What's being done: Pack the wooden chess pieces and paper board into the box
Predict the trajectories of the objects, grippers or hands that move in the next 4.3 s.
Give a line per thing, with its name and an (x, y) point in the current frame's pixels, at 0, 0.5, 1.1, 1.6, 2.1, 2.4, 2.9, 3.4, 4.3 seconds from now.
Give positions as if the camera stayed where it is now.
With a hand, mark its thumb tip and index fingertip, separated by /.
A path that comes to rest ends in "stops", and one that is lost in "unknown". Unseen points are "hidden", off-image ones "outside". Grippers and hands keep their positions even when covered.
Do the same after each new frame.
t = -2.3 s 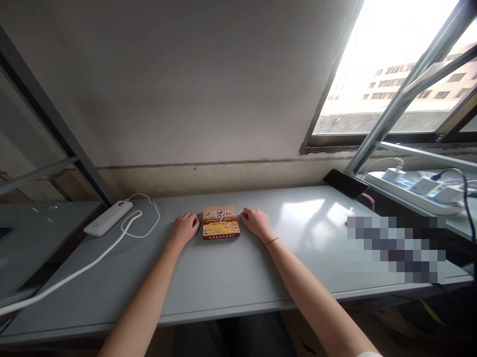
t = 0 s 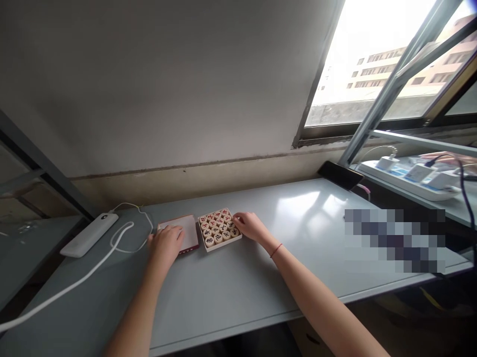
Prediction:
printed chess box lid: (178, 236) (166, 245) stops
box tray of chess pieces: (219, 229) (215, 230) (211, 235) stops
round wooden chess piece: hidden hidden hidden hidden (204, 216) (224, 212) (239, 209) stops
left hand: (183, 229)/(184, 228) (191, 235)/(198, 230) (191, 231)/(193, 226) (197, 221)/(194, 226) (205, 217)/(200, 219) (206, 217)/(204, 220) (197, 224)/(195, 225) (195, 224)/(196, 226) (197, 223)/(200, 224)
right hand: (236, 218)/(232, 223) (231, 223)/(227, 227) (229, 229)/(226, 230) (228, 228)/(225, 229) (221, 226)/(218, 212) (226, 216)/(223, 212) (239, 214)/(238, 210) stops

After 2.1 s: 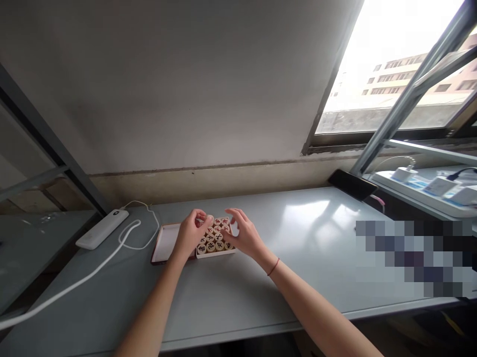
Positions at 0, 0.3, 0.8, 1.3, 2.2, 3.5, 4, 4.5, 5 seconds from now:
round wooden chess piece: (209, 218) (230, 215) (244, 213) (243, 214) (242, 215) hidden hidden hidden hidden
left hand: (210, 219)/(206, 220) (212, 219)/(210, 221) (202, 225)/(200, 227) (201, 225)/(202, 228) (202, 224)/(206, 226) (195, 223)/(201, 221) stops
right hand: (226, 228)/(224, 215) (231, 220)/(229, 215) (244, 218)/(244, 215) (246, 218)/(245, 214) (244, 220)/(241, 215) (245, 213)/(242, 212) stops

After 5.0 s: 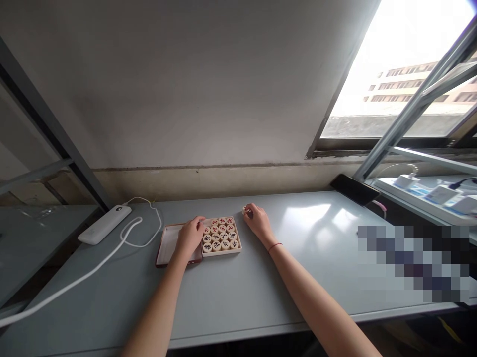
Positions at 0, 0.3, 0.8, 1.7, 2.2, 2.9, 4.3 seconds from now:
round wooden chess piece: hidden hidden hidden hidden (233, 214) (248, 213) (247, 212)
left hand: (201, 223)/(205, 220) (201, 223)/(205, 221) (201, 223)/(205, 221) (214, 222)/(213, 226) (219, 219)/(219, 222) (209, 224)/(210, 230) (218, 218)/(218, 215)
right hand: (248, 214)/(245, 212) (245, 213)/(243, 210) (245, 212)/(244, 208) (232, 219)/(233, 228) (237, 217)/(233, 211) (251, 216)/(247, 212) (253, 210)/(250, 209)

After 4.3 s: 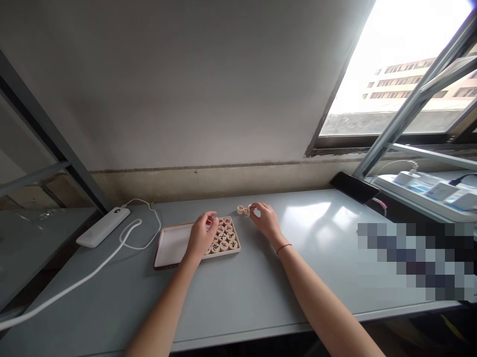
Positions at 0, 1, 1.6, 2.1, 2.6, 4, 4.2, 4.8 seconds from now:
round wooden chess piece: hidden hidden hidden (231, 218) (258, 210) stops
left hand: (216, 219)/(217, 216) (203, 222)/(206, 224) (221, 220)/(219, 227) (224, 218)/(223, 222) (217, 223)/(217, 227) (218, 220)/(218, 225) (220, 220)/(223, 222) (224, 215)/(225, 210)
right hand: (252, 210)/(249, 209) (247, 212)/(244, 209) (236, 221)/(233, 224) (230, 225)/(224, 215) (259, 209)/(258, 208) (234, 220)/(229, 217) (233, 220)/(229, 218) (238, 215)/(235, 210)

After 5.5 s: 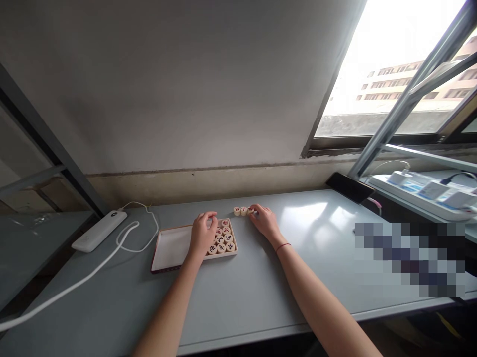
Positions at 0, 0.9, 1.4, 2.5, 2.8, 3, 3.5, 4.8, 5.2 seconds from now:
round wooden chess piece: hidden hidden (227, 219) (257, 213) (256, 213) (256, 213) hidden (256, 214) hidden
left hand: (214, 218)/(218, 216) (224, 222)/(223, 224) (223, 222)/(226, 219) (221, 224)/(224, 221) (222, 223)/(226, 220) (223, 223)/(227, 219) (228, 223)/(231, 222) (220, 219)/(221, 216) (218, 218)/(220, 216)
right hand: (252, 214)/(250, 210) (232, 225)/(227, 220) (231, 225)/(225, 220) (262, 208)/(260, 212) (259, 212)/(258, 212) (259, 215)/(257, 212) (245, 215)/(240, 215) (259, 214)/(257, 211) (259, 214)/(257, 208)

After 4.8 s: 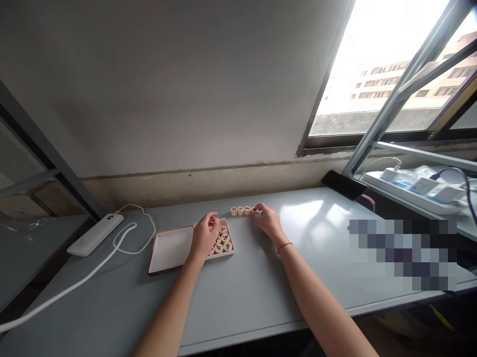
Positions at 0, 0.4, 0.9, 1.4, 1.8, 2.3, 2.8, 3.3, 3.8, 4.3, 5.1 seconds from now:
round wooden chess piece: hidden hidden hidden (203, 224) (219, 225) (237, 222) (235, 219) stops
round wooden chess piece: hidden hidden hidden hidden hidden hidden hidden hidden (199, 232) (216, 225) (235, 215)
left hand: (217, 219)/(218, 216) (215, 218)/(217, 216) (192, 227)/(198, 230) (204, 226)/(205, 225) (215, 225)/(214, 224) (204, 224)/(206, 223) (196, 227)/(199, 228) (197, 232)/(200, 236) (199, 231)/(201, 234) (212, 222)/(213, 222) (206, 224)/(208, 222)
right hand: (256, 214)/(254, 211) (256, 213)/(254, 208) (232, 217)/(229, 218) (223, 227)/(222, 223) (223, 225)/(222, 230) (239, 221)/(242, 225) (243, 226)/(236, 221) (229, 227)/(225, 221) (229, 226)/(226, 222) (218, 228)/(216, 226) (237, 216)/(237, 216)

